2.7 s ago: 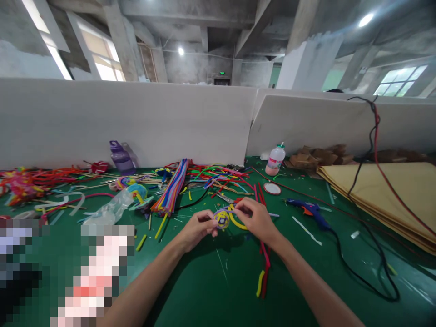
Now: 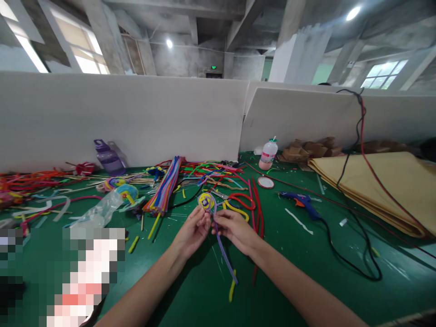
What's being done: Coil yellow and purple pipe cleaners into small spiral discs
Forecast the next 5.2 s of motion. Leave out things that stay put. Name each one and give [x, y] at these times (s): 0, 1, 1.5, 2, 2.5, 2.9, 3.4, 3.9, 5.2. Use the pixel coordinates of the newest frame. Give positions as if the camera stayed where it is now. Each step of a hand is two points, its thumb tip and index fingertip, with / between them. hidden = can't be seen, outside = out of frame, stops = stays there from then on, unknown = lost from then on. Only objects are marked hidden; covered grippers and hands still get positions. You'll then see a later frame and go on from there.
yellow and purple pipe cleaner spiral disc: [206, 203] [210, 206] [213, 214] [214, 218] [213, 218] [213, 216] [217, 217] [217, 214] [213, 215]
purple pipe cleaner length: [224, 253] [234, 256] [255, 240] [259, 238] [255, 241] [253, 239] [256, 245] [261, 231] [260, 252]
short yellow pipe cleaner piece: [232, 286] [201, 300] stops
left hand: [205, 210]/[202, 207] [208, 209]/[212, 208] [221, 232]/[217, 199] [217, 223]/[223, 211] [214, 222]/[221, 209] [214, 221]/[220, 208] [215, 225]/[222, 210] [206, 220]/[218, 203] [209, 219]/[215, 210]
right hand: [215, 217]/[214, 218] [216, 214]/[218, 216] [222, 217]/[224, 218] [221, 219]/[223, 220] [219, 219]/[218, 213] [220, 213]/[220, 215] [220, 220]/[220, 220] [224, 213]/[227, 216] [224, 215]/[227, 217]

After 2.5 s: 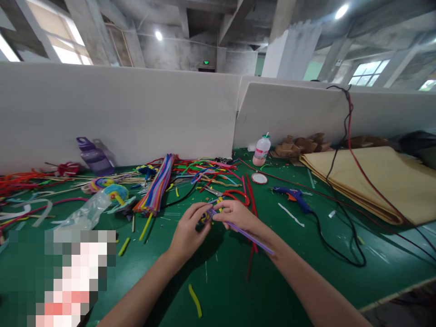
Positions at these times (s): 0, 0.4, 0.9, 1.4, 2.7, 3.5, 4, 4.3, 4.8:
yellow and purple pipe cleaner spiral disc: [207, 216] [207, 215] [211, 215] [212, 212] [207, 214] [215, 207] [209, 214] [204, 212] [209, 211]
purple pipe cleaner length: [249, 237] [247, 236] [251, 241] [255, 227] [254, 249] [264, 226] [247, 244] [248, 219] [244, 190]
left hand: [208, 220]/[215, 207] [208, 219]/[214, 206] [210, 223]/[216, 208] [200, 219]/[212, 201] [203, 218]/[209, 208] [206, 218]/[207, 197] [206, 210]/[206, 216] [201, 206]/[202, 209] [208, 215]/[206, 212]
right hand: [214, 217]/[212, 212] [215, 212]/[214, 213] [214, 218]/[214, 218] [219, 211]/[221, 214] [218, 213]/[221, 214] [225, 206]/[229, 207] [219, 211]/[218, 214] [223, 198]/[218, 205] [217, 212]/[218, 212]

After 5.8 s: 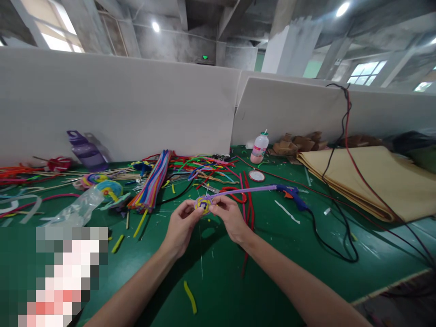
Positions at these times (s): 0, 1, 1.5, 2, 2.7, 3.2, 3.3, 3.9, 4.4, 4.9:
yellow and purple pipe cleaner spiral disc: [204, 204] [205, 202] [203, 204] [202, 203] [206, 202] [205, 203] [205, 202] [211, 214] [207, 211] [210, 207]
purple pipe cleaner length: [245, 190] [234, 175] [214, 168] [223, 169] [210, 169] [215, 171] [218, 169] [242, 191] [247, 198] [249, 196]
left hand: [203, 210]/[199, 206] [202, 209]/[200, 206] [205, 212]/[205, 208] [203, 210]/[203, 204] [202, 210]/[205, 207] [200, 209]/[202, 205] [200, 208]/[202, 206] [204, 213]/[205, 215] [203, 211]/[202, 208] [202, 216]/[204, 202]
right hand: [210, 207]/[213, 207] [212, 207]/[213, 202] [209, 213]/[212, 199] [208, 213]/[211, 200] [214, 211]/[213, 191] [211, 214]/[210, 191] [212, 213]/[210, 191] [215, 204]/[217, 205] [215, 203]/[217, 206] [219, 198]/[220, 202]

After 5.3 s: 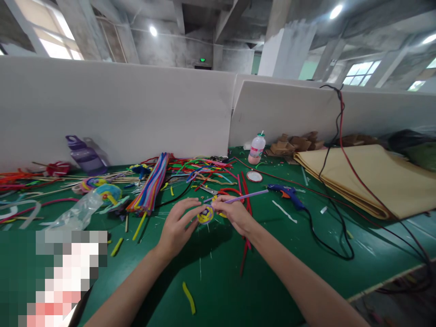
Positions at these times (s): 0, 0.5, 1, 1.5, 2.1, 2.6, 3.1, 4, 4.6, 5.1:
yellow and purple pipe cleaner spiral disc: [205, 213] [188, 203] [188, 203] [186, 203] [186, 204] [187, 205] [188, 207] [192, 207] [201, 213] [199, 211]
purple pipe cleaner length: [242, 197] [228, 203] [217, 189] [192, 173] [182, 168] [186, 167] [188, 177] [182, 198] stops
scissors with red and yellow handles: [223, 200] [221, 199] [221, 200] [222, 197] [215, 210] [215, 212] [214, 218] [219, 205] stops
left hand: [197, 217]/[206, 208] [190, 204]/[191, 201] [191, 204]/[185, 203] [188, 205]/[184, 201] [190, 205]/[186, 201] [191, 205]/[188, 204] [192, 206]/[189, 203] [194, 207]/[194, 201] [202, 215]/[204, 209] [197, 214]/[200, 206]
right hand: [212, 205]/[213, 207] [221, 207]/[225, 204] [226, 204]/[224, 198] [228, 202]/[224, 193] [209, 223]/[208, 194] [209, 223]/[205, 198] [206, 223]/[204, 205] [221, 210]/[220, 190] [209, 216]/[210, 218] [209, 213]/[211, 212]

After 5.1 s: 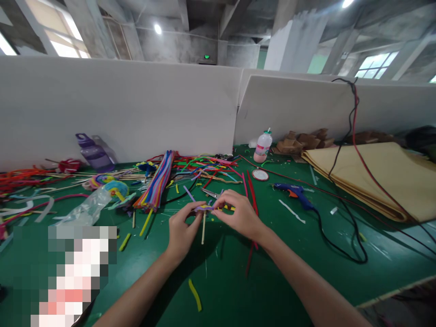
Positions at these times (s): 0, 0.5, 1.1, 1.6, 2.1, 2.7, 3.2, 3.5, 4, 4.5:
left hand: [202, 211]/[205, 204] [202, 213]/[204, 204] [205, 214]/[207, 205] [205, 213]/[207, 211] [206, 211]/[207, 205] [207, 214]/[209, 210] [206, 216]/[211, 210] [205, 215]/[210, 207] [204, 212]/[208, 207] [204, 214]/[205, 215]

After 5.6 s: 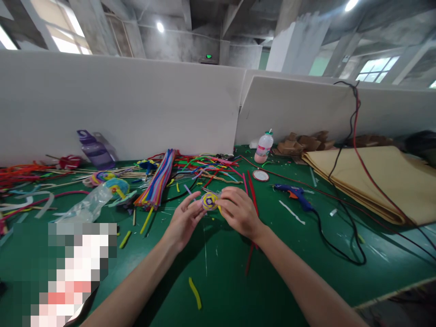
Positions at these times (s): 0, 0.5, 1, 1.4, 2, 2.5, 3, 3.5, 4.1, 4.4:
yellow and purple pipe cleaner spiral disc: [209, 201] [212, 208] [210, 214] [209, 211] [209, 212] [210, 220] [211, 210] [213, 208] [213, 204] [211, 201]
left hand: [201, 203]/[200, 193] [205, 206]/[205, 196] [206, 209]/[209, 196] [204, 207]/[207, 194] [204, 208]/[207, 194] [208, 210]/[209, 196] [205, 207]/[207, 193] [207, 209]/[206, 193] [205, 206]/[204, 190] [210, 211]/[205, 191]
right hand: [224, 206]/[215, 204] [219, 203]/[219, 207] [218, 217]/[218, 214] [217, 214]/[217, 214] [216, 215]/[216, 215] [219, 215]/[217, 217] [219, 209]/[218, 212] [220, 205]/[218, 208] [221, 203]/[219, 205] [220, 203]/[218, 202]

